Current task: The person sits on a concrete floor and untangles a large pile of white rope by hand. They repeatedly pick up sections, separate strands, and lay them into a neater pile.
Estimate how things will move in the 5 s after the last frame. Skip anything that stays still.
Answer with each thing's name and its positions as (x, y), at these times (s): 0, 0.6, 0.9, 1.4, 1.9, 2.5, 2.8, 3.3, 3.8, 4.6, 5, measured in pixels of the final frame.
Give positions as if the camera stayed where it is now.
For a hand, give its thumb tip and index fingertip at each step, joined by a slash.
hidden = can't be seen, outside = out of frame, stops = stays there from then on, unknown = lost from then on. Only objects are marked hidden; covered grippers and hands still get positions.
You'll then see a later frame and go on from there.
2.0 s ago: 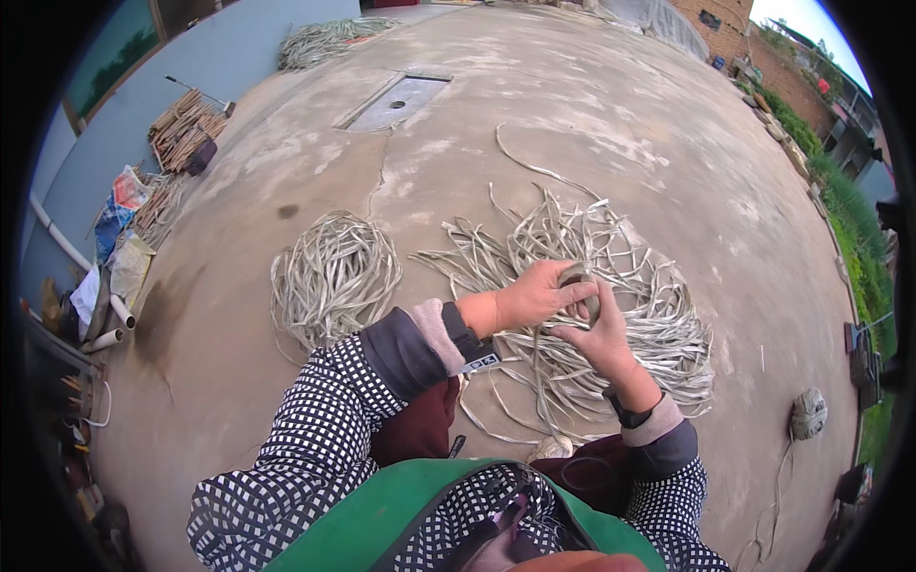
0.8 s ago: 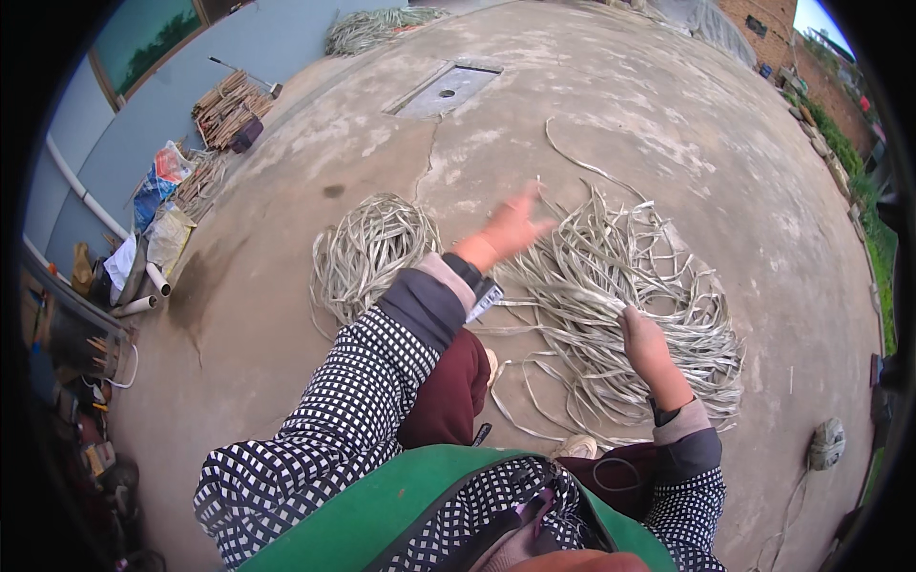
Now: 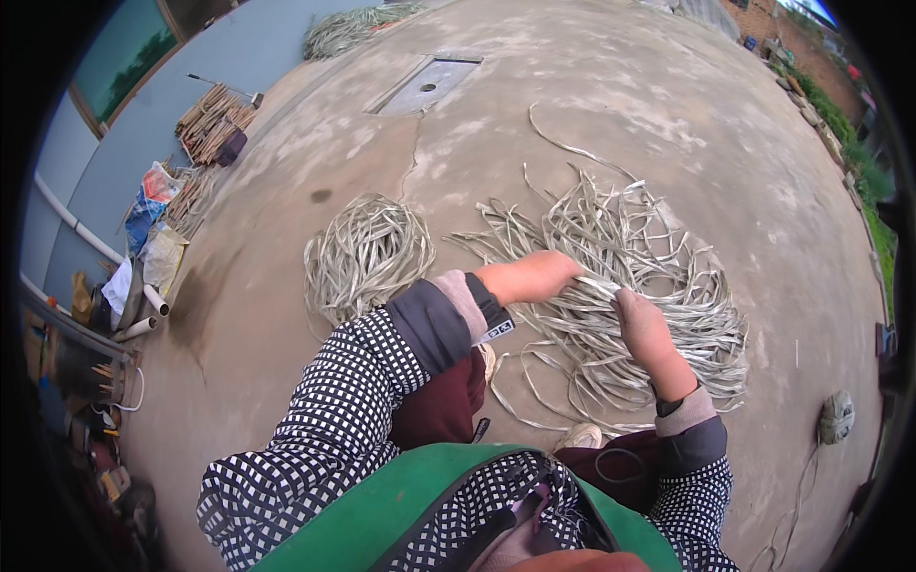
bunch of white rope strands: (597, 286) (610, 261) (616, 261) (606, 290) (600, 302) (606, 292) (604, 295) (615, 285) (604, 286) (613, 279) (608, 275)
left hand: (570, 289)/(573, 287) (557, 240)/(554, 240) (542, 232)/(543, 233) (601, 295)/(603, 301) (603, 303)/(603, 319) (587, 307)/(587, 307) (588, 307)/(595, 304) (577, 279)/(590, 285) (602, 287)/(609, 298) (609, 282)/(614, 281) (607, 272)/(612, 281)
right hand: (615, 308)/(619, 305) (660, 298)/(663, 298) (682, 293)/(680, 290) (606, 303)/(611, 286) (608, 301)/(611, 302) (619, 306)/(624, 279) (618, 318)/(615, 309) (638, 294)/(638, 298) (605, 304)/(599, 317) (619, 291)/(616, 282) (612, 290)/(610, 292)

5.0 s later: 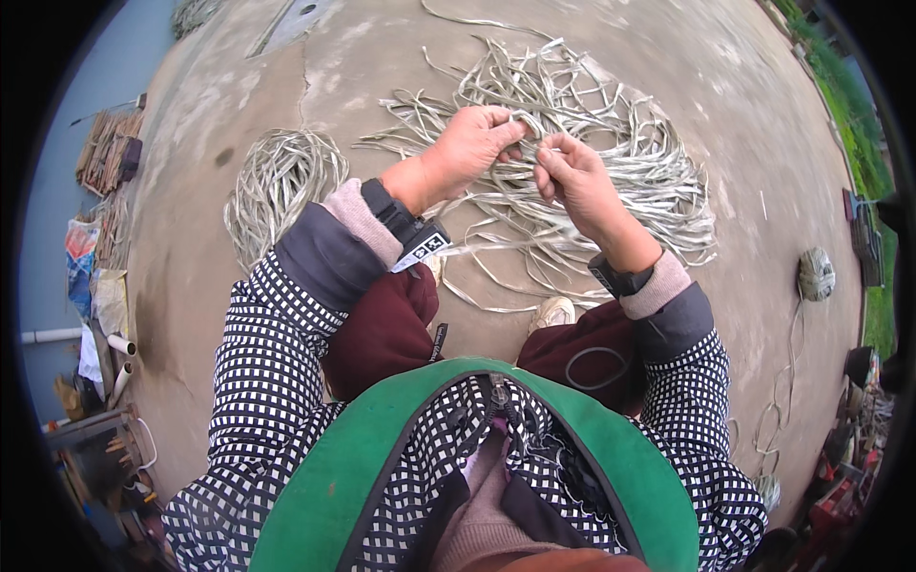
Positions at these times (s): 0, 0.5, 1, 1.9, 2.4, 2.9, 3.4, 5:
bunch of white rope strands: (530, 132) (545, 160) (549, 137) (512, 80) (498, 79) (491, 70) (486, 88) (494, 102)
left hand: (528, 128)/(536, 138) (536, 175)/(535, 177) (543, 157)/(545, 141) (510, 107)/(506, 104) (500, 107)/(490, 107) (493, 94)/(485, 89) (477, 100)/(486, 96) (489, 116)/(490, 90)
right hand: (539, 149)/(538, 152) (556, 166)/(552, 168) (553, 154)/(548, 137) (516, 95)/(516, 78) (509, 92)/(510, 78) (500, 80)/(501, 69) (496, 90)/(497, 80) (500, 103)/(504, 105)

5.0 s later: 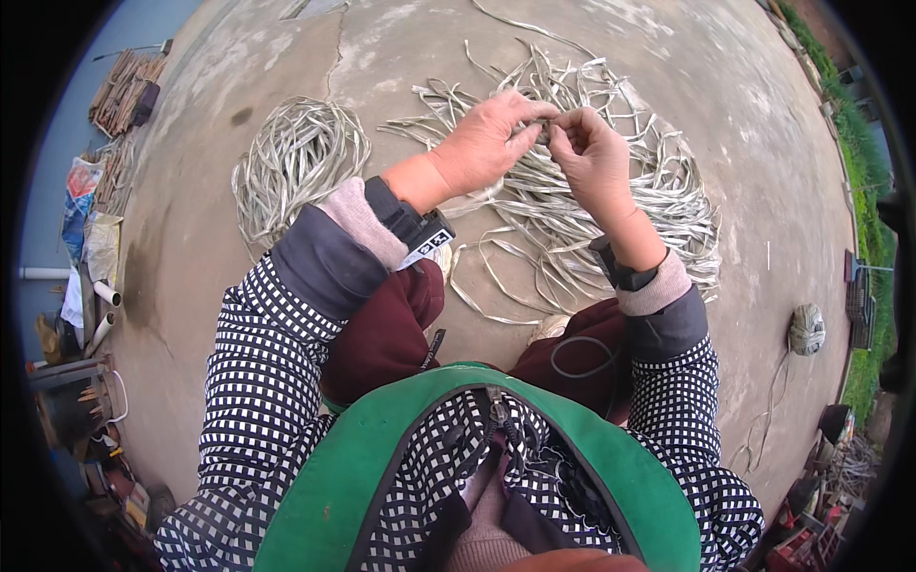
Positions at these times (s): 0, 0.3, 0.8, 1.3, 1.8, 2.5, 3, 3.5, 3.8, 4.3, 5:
bunch of white rope strands: (545, 129) (549, 143) (537, 157) (557, 172) (522, 216) (531, 248) (537, 200) (543, 206) (536, 200) (525, 157) (519, 176)
left hand: (537, 142)/(545, 116) (546, 170)/(543, 138) (529, 178)/(531, 157) (497, 179)/(473, 169) (496, 222)/(481, 203) (516, 244)/(477, 243) (501, 197)/(451, 208) (539, 225)/(501, 217) (519, 215)/(498, 218) (417, 122)/(405, 109) (255, 215)/(267, 207)
right hand: (550, 130)/(554, 132) (561, 129)/(564, 132) (531, 167)/(540, 176) (598, 167)/(602, 216) (558, 219)/(538, 231) (541, 252)/(545, 271) (571, 188)/(554, 197) (569, 222)/(563, 207) (570, 226)/(566, 214) (573, 215)/(562, 182) (526, 159)/(523, 158)

